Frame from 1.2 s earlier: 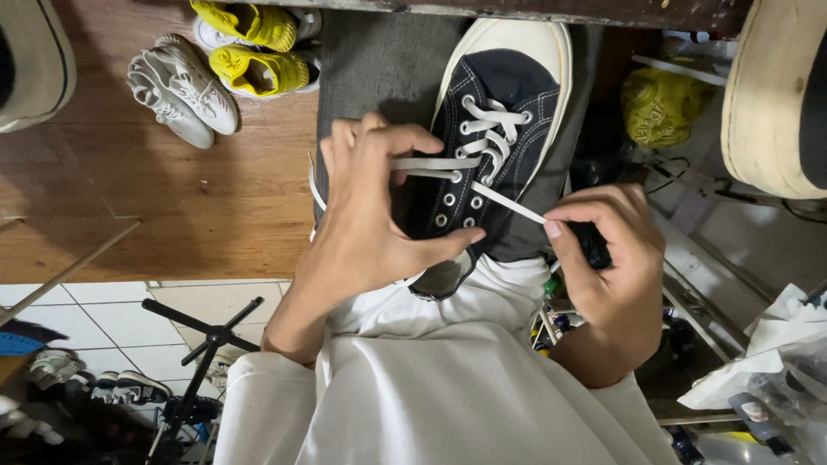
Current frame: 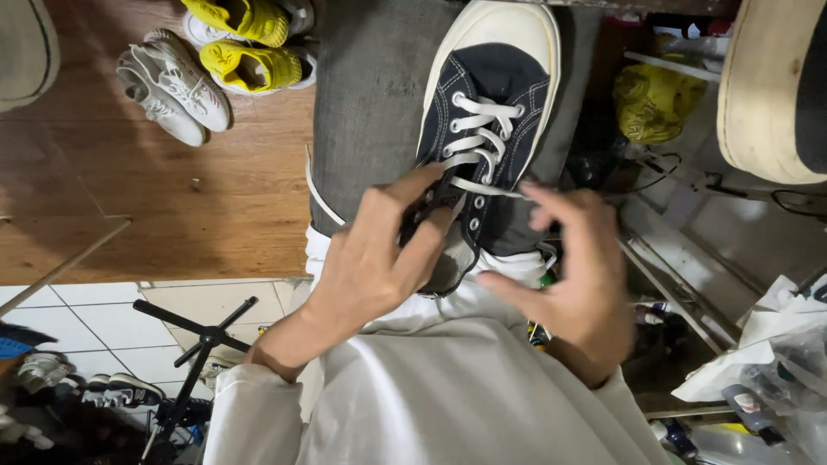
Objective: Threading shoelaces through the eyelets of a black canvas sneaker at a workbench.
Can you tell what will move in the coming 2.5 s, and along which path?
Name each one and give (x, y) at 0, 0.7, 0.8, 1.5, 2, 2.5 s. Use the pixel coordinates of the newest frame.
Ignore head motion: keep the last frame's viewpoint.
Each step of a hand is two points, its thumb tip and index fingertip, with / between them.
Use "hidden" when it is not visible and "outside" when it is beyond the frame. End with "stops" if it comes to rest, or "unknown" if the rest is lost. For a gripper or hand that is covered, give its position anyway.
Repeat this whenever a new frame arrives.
white shoelace: (477, 151) (484, 164) (483, 162) (484, 162) (476, 171) (537, 206)
left hand: (437, 220)/(443, 209) (444, 233)/(465, 210) (456, 239)/(469, 206) (481, 230)/(468, 227) (394, 230)/(395, 225) (551, 217)/(526, 191)
right hand: (487, 265)/(535, 186) (497, 222)/(521, 186) (487, 233)/(517, 192) (545, 200)/(539, 206) (546, 188)/(544, 196) (597, 202)/(577, 205)

